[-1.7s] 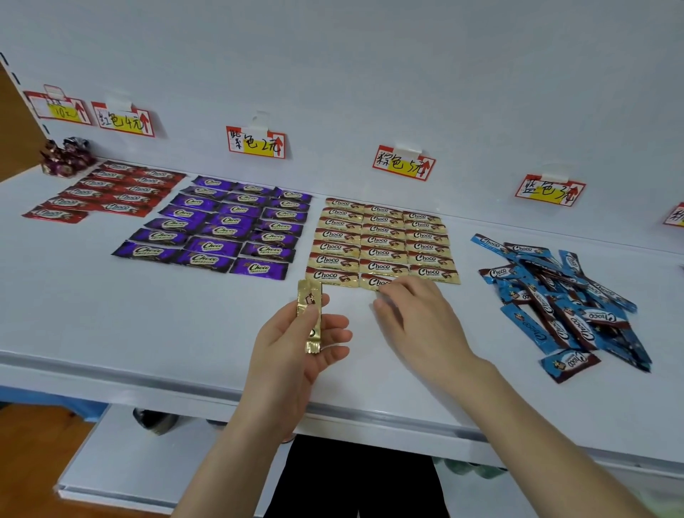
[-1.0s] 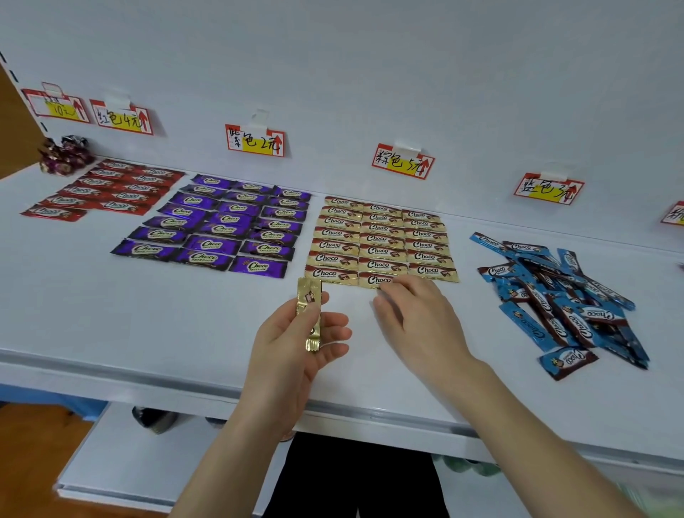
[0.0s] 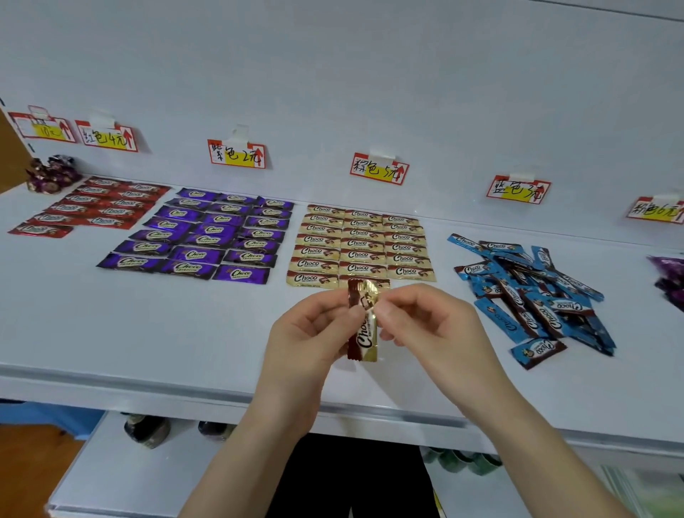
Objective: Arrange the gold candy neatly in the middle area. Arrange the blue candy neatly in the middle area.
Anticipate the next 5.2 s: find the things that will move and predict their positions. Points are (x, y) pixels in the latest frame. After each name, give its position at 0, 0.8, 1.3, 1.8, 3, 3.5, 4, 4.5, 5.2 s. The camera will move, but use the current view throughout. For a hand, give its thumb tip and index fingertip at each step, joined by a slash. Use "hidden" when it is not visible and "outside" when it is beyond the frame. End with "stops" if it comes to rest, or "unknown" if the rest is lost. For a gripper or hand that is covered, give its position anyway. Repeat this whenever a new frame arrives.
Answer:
gold Choco candy bar: (364, 319) (421, 313) (419, 305) (411, 288) stops
pile of blue Choco candies: (529, 296) (529, 296) (529, 296) (529, 296) (529, 296) (528, 305) (529, 315) (556, 353) (547, 329)
blue Choco candy bar: (467, 245) (467, 245) (467, 245) (467, 245) (467, 245) (467, 245) (488, 247) (506, 252) (506, 252)
left hand: (362, 310)/(370, 297) (397, 320)/(412, 309) (388, 320)/(376, 296) (386, 321)/(375, 297) (486, 333)/(462, 296) (562, 328)/(515, 271) (558, 326)/(511, 281) (579, 354)/(524, 298) (591, 345)/(514, 277)
right hand: (372, 306)/(370, 303) (435, 311)/(437, 296) (440, 294)/(444, 269) (415, 297)/(410, 291) (602, 316)/(593, 309) (516, 256)/(509, 242) (527, 271)/(514, 260) (600, 298)/(571, 310) (594, 342)/(577, 304)

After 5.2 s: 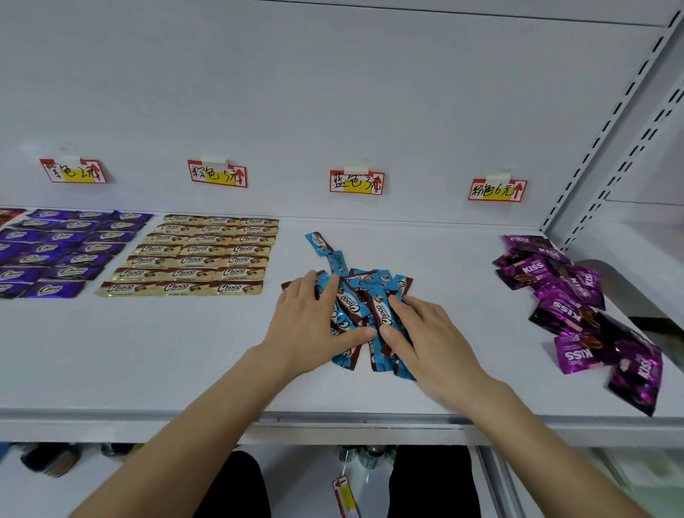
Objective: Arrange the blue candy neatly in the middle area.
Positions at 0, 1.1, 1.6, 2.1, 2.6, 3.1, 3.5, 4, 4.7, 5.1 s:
handful of blue Choco candies: hidden hidden (313, 283) (269, 269) (258, 265) (245, 254) (233, 255) (240, 262) stops
blue Choco candy bar: (318, 244) (318, 244) (318, 244) (316, 244) (315, 272) (331, 227) (323, 238) (312, 226) (305, 223) (302, 222)
left hand: (372, 327)/(336, 267) (367, 308)/(329, 294) (330, 287)/(313, 284) (283, 263)/(274, 265) (270, 258)/(260, 258) (255, 244)/(246, 245) (244, 245)/(232, 246) (252, 253)/(243, 256) stops
right hand: (380, 324)/(387, 288) (391, 315)/(386, 293) (390, 316)/(387, 291) (326, 236)/(328, 244) (310, 273)/(317, 266) (343, 235)/(333, 218) (334, 226)/(331, 217) (317, 228)/(320, 226) (305, 230)/(306, 231) (309, 215)/(306, 207)

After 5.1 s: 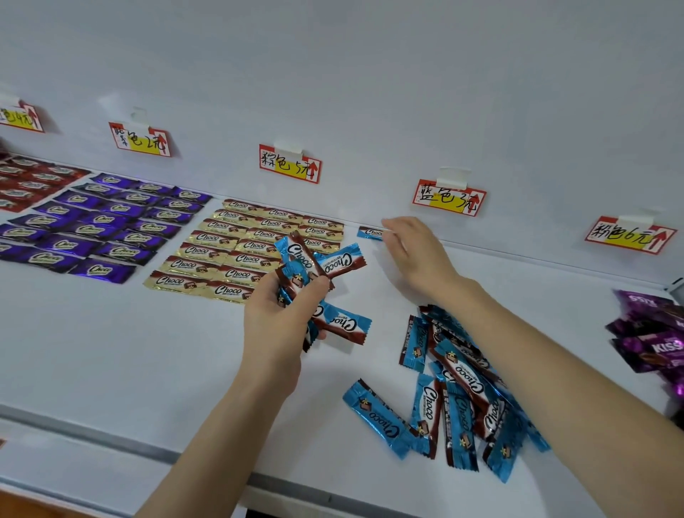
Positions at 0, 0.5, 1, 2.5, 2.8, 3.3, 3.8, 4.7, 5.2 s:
handful of blue Choco candies: (312, 280) (348, 282) (366, 262) (361, 265) (388, 282) (392, 289) (377, 275) (374, 274) (400, 306)
blue Choco candy bar: hidden (410, 254) (432, 260) (423, 245) stops
blue Choco candy bar: hidden hidden hidden hidden (455, 339) (492, 317) (472, 262) (459, 251) hidden
left hand: (325, 272)/(313, 270) (367, 275)/(360, 271) (383, 256)/(374, 253) (380, 259)/(373, 256) (412, 279)/(406, 277) (413, 286)/(408, 285) (394, 267)/(385, 265) (391, 268)/(382, 268) (431, 300)/(420, 288)
right hand: (385, 228)/(381, 217) (424, 256)/(420, 254) (423, 253)/(420, 231) (442, 233)/(437, 218) (489, 353)/(470, 314) (482, 322)/(466, 310) (473, 259)/(469, 251) (461, 255)/(454, 248) (422, 255)/(419, 255)

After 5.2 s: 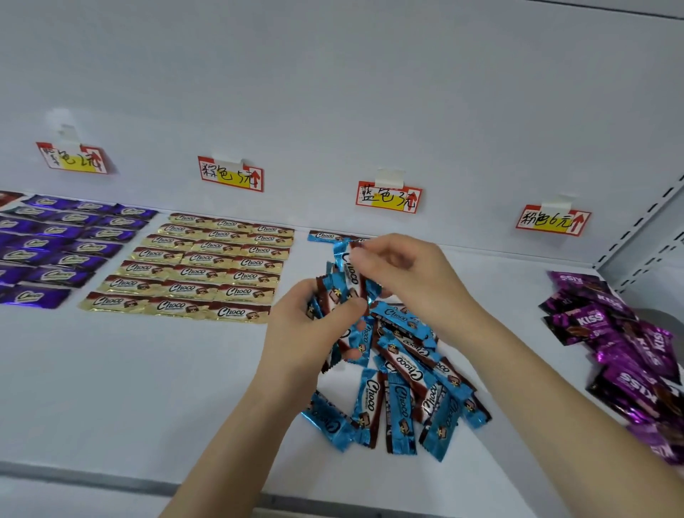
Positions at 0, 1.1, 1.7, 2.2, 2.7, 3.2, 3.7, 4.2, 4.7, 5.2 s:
handful of blue Choco candies: (333, 304) (269, 319) (264, 318) (266, 319) (293, 320) (302, 320) (298, 303) (291, 311) (289, 310) (285, 310)
blue Choco candy bar: (349, 269) (322, 267) (320, 250) stops
blue Choco candy bar: hidden hidden hidden hidden (310, 322) (345, 309) (358, 297) (383, 265) (373, 264) (363, 253)
left hand: (363, 296)/(352, 285) (280, 303)/(276, 294) (274, 302)/(270, 295) (276, 304)/(272, 297) (323, 311)/(317, 292) (322, 300)/(319, 296) (329, 301)/(310, 287) (312, 303)/(298, 289) (307, 303)/(296, 289) (305, 305)/(291, 291)
right hand: (346, 254)/(346, 254) (322, 275)/(323, 269) (323, 260)/(326, 266) (324, 258)/(326, 256) (313, 290)/(307, 286) (361, 285)/(356, 272) (364, 309)/(369, 271) (383, 257)/(369, 255) (370, 269)/(370, 276) (363, 261)/(364, 270)

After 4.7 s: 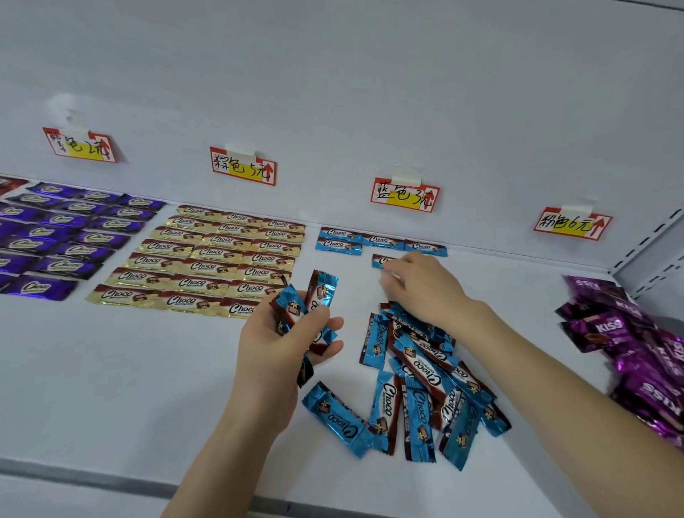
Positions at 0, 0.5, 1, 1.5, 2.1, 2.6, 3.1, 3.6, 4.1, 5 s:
handful of blue Choco candies: (306, 310) (302, 310) (304, 314) (309, 317) (322, 320) (328, 331) (322, 340) (331, 338) (332, 327) (297, 316)
blue Choco candy bar: (387, 263) (376, 252) hidden hidden (383, 252) stops
blue Choco candy bar: hidden hidden hidden (362, 292) (443, 283) (433, 275) (423, 261) (420, 258) (429, 259) (429, 259)
blue Choco candy bar: hidden hidden hidden hidden hidden hidden hidden hidden (357, 296) (356, 274)
left hand: (325, 303)/(312, 287) (322, 304)/(307, 290) (322, 307)/(315, 294) (337, 305)/(336, 298) (365, 297)/(349, 301) (328, 273)/(354, 305) (327, 299)/(353, 313) (345, 305)/(355, 312) (344, 288)/(348, 282) (328, 289)/(325, 284)
right hand: (384, 269)/(383, 275) (377, 259)/(377, 269) (364, 244)/(355, 243) (368, 274)/(365, 262) (448, 277)/(461, 261) (434, 276)/(431, 273) (434, 255)/(425, 252) (431, 253)/(422, 251) (359, 291)/(359, 296) (351, 278)/(347, 280)

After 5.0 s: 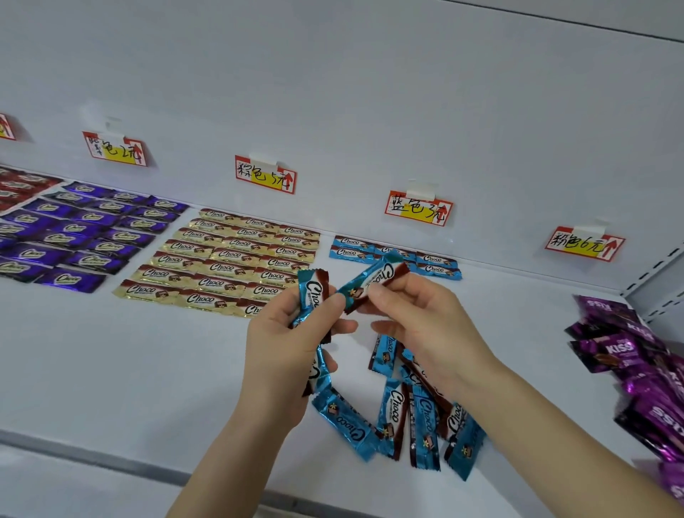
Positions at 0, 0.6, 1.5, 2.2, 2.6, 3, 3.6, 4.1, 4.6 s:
handful of blue Choco candies: (312, 318) (288, 326) (286, 340) (296, 342) hidden hidden hidden hidden hidden
blue Choco candy bar: (371, 282) (344, 291) (343, 268) stops
blue Choco candy bar: hidden hidden hidden hidden (357, 310) (389, 292) (403, 287) (390, 275) (387, 274)
blue Choco candy bar: hidden hidden hidden hidden (320, 386) (338, 382) (342, 347) (343, 342) (344, 339)
left hand: (343, 295)/(340, 290) (313, 292)/(311, 297) (286, 304)/(308, 307) (296, 314)/(313, 305) (345, 309)/(352, 318) (356, 307)/(360, 318) (340, 328)/(341, 305) (335, 321)/(337, 297) (330, 317)/(327, 302)
right hand: (365, 285)/(361, 286) (337, 302)/(331, 285) (348, 270)/(346, 271) (357, 249)/(354, 242) (360, 281)/(358, 282) (385, 295)/(384, 296) (404, 287)/(402, 291) (391, 276)/(390, 284) (390, 273)/(388, 283)

